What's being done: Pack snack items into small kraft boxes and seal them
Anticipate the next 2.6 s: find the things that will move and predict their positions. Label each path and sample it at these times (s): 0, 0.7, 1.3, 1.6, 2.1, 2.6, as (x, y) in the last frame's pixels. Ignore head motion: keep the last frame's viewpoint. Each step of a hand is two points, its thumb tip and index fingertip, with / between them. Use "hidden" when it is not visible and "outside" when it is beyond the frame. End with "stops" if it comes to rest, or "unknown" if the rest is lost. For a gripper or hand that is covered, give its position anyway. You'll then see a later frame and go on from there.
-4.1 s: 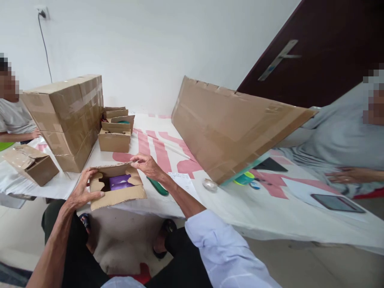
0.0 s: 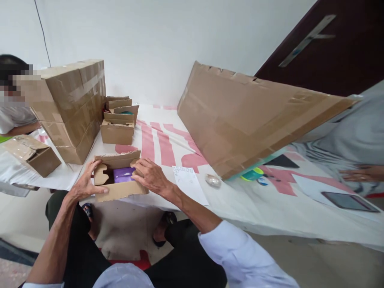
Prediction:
green utility knife: (161, 174) (161, 174) (159, 169) (162, 160) (154, 159) (154, 175)
left hand: (108, 189)/(102, 161) (107, 189)/(109, 168) (108, 189)/(108, 174) (108, 190)/(107, 180) (104, 202)/(99, 176) (105, 199)/(98, 176)
right hand: (133, 175)/(132, 170) (155, 162)/(152, 162) (162, 172)/(161, 172) (162, 164)/(158, 163) (156, 161)/(154, 160) (148, 165)/(143, 165)

